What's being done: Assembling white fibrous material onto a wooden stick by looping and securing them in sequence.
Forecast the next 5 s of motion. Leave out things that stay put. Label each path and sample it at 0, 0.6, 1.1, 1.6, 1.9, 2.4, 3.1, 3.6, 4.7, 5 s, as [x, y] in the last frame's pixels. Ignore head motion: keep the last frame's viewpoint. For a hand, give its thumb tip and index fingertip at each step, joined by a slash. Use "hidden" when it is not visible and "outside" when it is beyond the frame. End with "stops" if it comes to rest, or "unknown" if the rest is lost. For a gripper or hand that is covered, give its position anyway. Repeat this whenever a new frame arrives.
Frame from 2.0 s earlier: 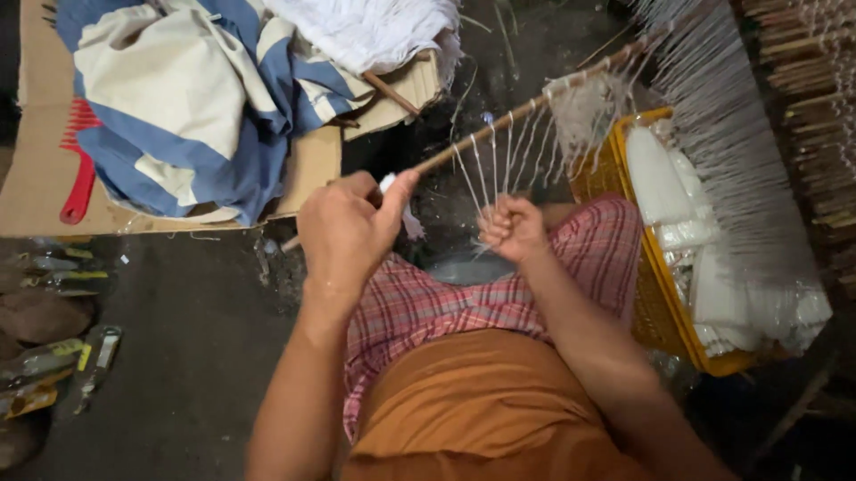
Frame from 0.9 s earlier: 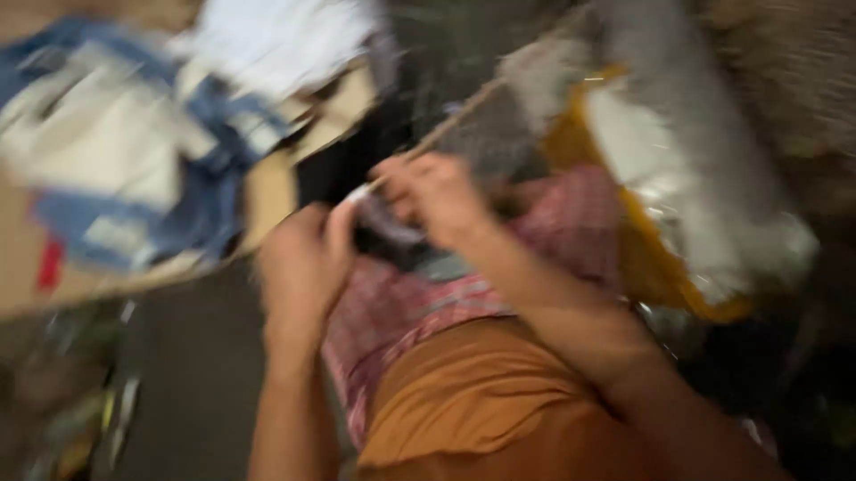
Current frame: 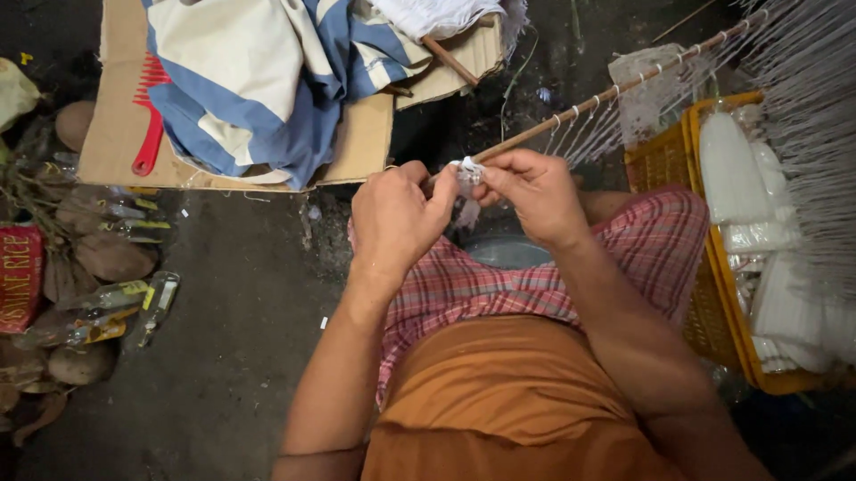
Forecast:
right hand: [484, 170]/[480, 164] [497, 160]/[492, 165] [477, 183]/[478, 170] [502, 160]/[495, 162] [511, 158]/[508, 163] [498, 209]/[486, 204] [482, 180]/[483, 173] [491, 174]/[495, 167] [493, 173]/[496, 167] [476, 197]/[489, 175]

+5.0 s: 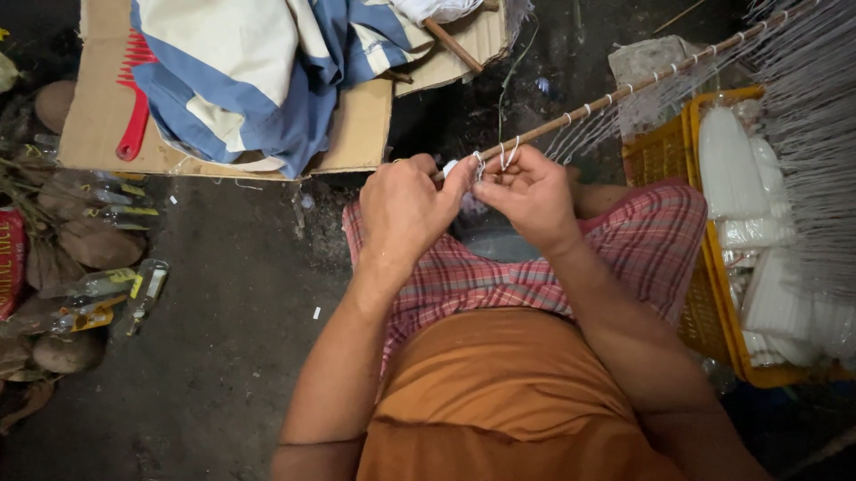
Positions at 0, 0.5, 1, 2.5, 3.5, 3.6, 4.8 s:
wooden stick strung with white threads: [588, 108] [586, 111] [576, 111] [561, 116] [600, 121] [603, 122] [664, 51]
small bundle of white thread loops: [468, 176] [470, 177] [469, 185] [440, 180] [477, 195] [478, 194] [497, 163]
left hand: [470, 164]/[434, 188] [472, 167]/[434, 193] [465, 166]/[431, 193] [460, 169]/[415, 191] [479, 175]/[440, 194] [477, 169]/[440, 186] [496, 144]/[492, 74]
right hand: [477, 188]/[490, 166] [495, 163]/[489, 170] [495, 169]/[499, 162] [520, 154]/[511, 155] [573, 162]/[568, 166] [575, 161]/[570, 165] [511, 125]/[503, 140]

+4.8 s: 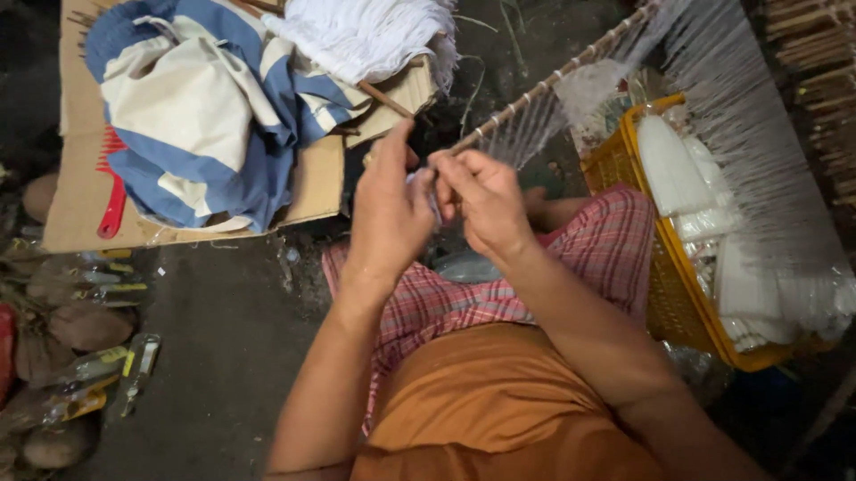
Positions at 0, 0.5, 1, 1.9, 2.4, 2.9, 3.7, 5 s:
wooden stick strung with white threads: [548, 83] [524, 101] [527, 99] [528, 97] [523, 95] [532, 105] [526, 105] [536, 107]
small bundle of white thread loops: [431, 191] [428, 199] [427, 208] [421, 207] [409, 208] [426, 203] [421, 210] [430, 213]
left hand: [428, 175]/[410, 119] [408, 197]/[425, 168] [407, 198]/[425, 177] [395, 202]/[411, 182] [396, 199]/[413, 181] [403, 202]/[419, 182] [402, 202]/[415, 185] [406, 206]/[419, 190]
right hand: [442, 158]/[438, 171] [451, 156]/[448, 165] [455, 180]/[449, 180] [466, 182]/[466, 176] [455, 246]/[471, 243] [446, 188]/[440, 194] [438, 203]/[433, 193] [443, 196]/[440, 194]

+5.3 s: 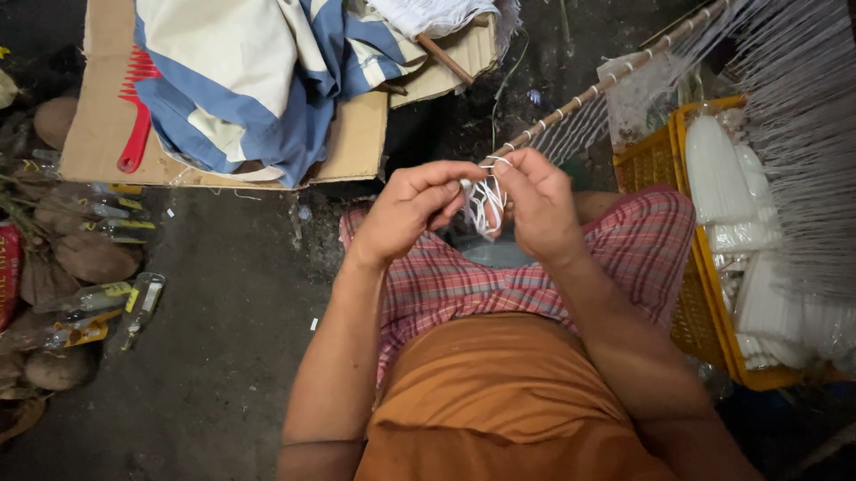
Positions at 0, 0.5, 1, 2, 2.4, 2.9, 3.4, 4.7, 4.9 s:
wooden stick strung with white threads: [609, 80] [603, 74] [603, 82] [609, 65] [638, 68] [632, 71] [631, 79] [599, 80] [600, 65]
small bundle of white thread loops: [480, 202] [470, 191] [461, 192] [434, 182] [447, 197] [436, 196] [438, 202] [432, 202] [458, 196]
left hand: [455, 187]/[478, 175] [449, 179]/[468, 155] [448, 179]/[459, 163] [414, 167]/[430, 150] [416, 178]/[433, 160] [408, 185]/[425, 168] [402, 192]/[420, 175] [402, 192]/[413, 181] [443, 177]/[447, 166]
right hand: [499, 163]/[489, 167] [479, 182]/[475, 177] [492, 172]/[488, 163] [492, 186]/[500, 139] [521, 180]/[537, 137] [577, 153]/[602, 111] [598, 140]/[631, 95] [676, 119]/[698, 85] [549, 168]/[552, 157]

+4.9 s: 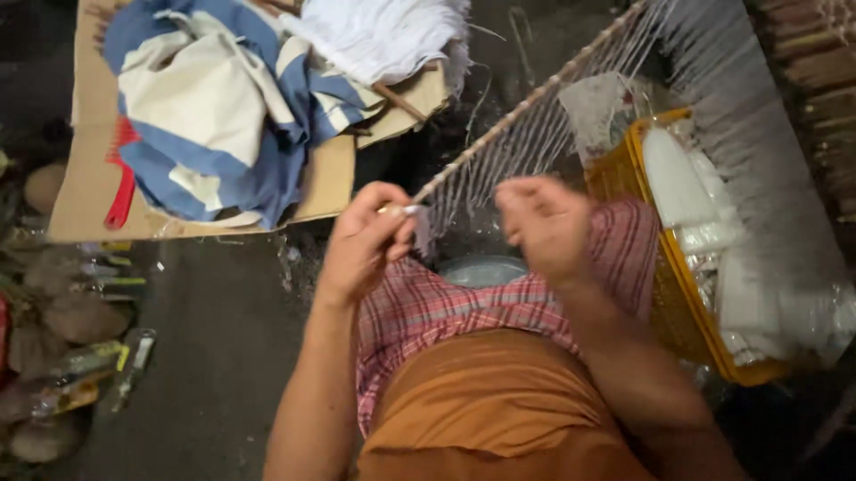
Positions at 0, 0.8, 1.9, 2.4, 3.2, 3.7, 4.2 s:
wooden stick strung with white threads: [528, 100] [655, 72] outside outside outside hidden hidden
small bundle of white thread loops: [420, 224] [517, 192] [437, 249] [446, 249] [442, 252] [436, 255] [454, 240]
left hand: [404, 209]/[407, 198] [513, 200]/[520, 174] [428, 238]/[427, 240] [427, 240]/[424, 245] [428, 243]/[427, 250] [435, 245]/[433, 247] [455, 236]/[454, 239]
right hand: [502, 192]/[504, 182] [535, 172]/[529, 174] outside outside outside outside [748, 216]/[759, 211]

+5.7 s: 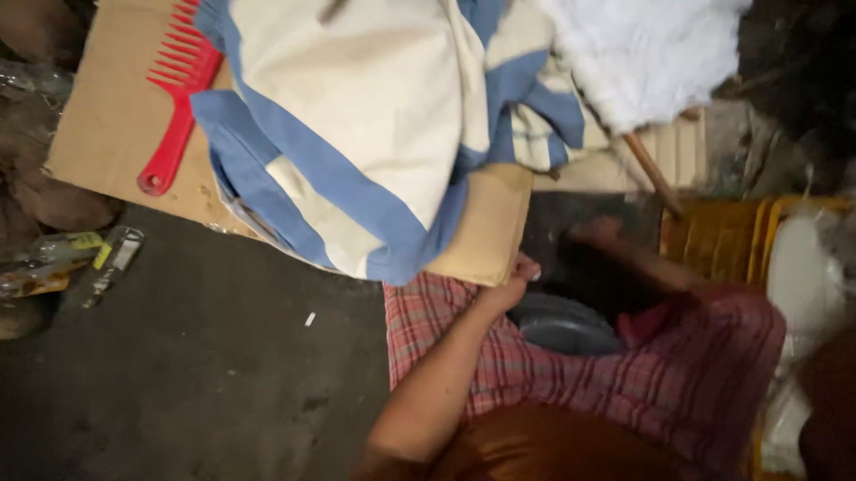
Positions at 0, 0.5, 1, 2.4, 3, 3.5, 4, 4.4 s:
small bundle of white thread loops: [535, 275] [537, 272] hidden [524, 260] [600, 298] [626, 319] [671, 390] [566, 351]
bare reddish-brown wooden stick: hidden hidden hidden outside [713, 420] [713, 426] [662, 371] [535, 320]
left hand: [538, 266]/[536, 267] [538, 261]/[529, 271] [526, 245]/[518, 252] [526, 252]/[515, 252] [580, 280]/[574, 284] [627, 318]/[621, 322] [682, 403]/[670, 391] [582, 349]/[585, 342]
right hand: [696, 115]/[679, 121] outside outside outside [748, 474]/[746, 450] [748, 480]/[745, 457] [694, 425]/[672, 400] [688, 455]/[663, 429]

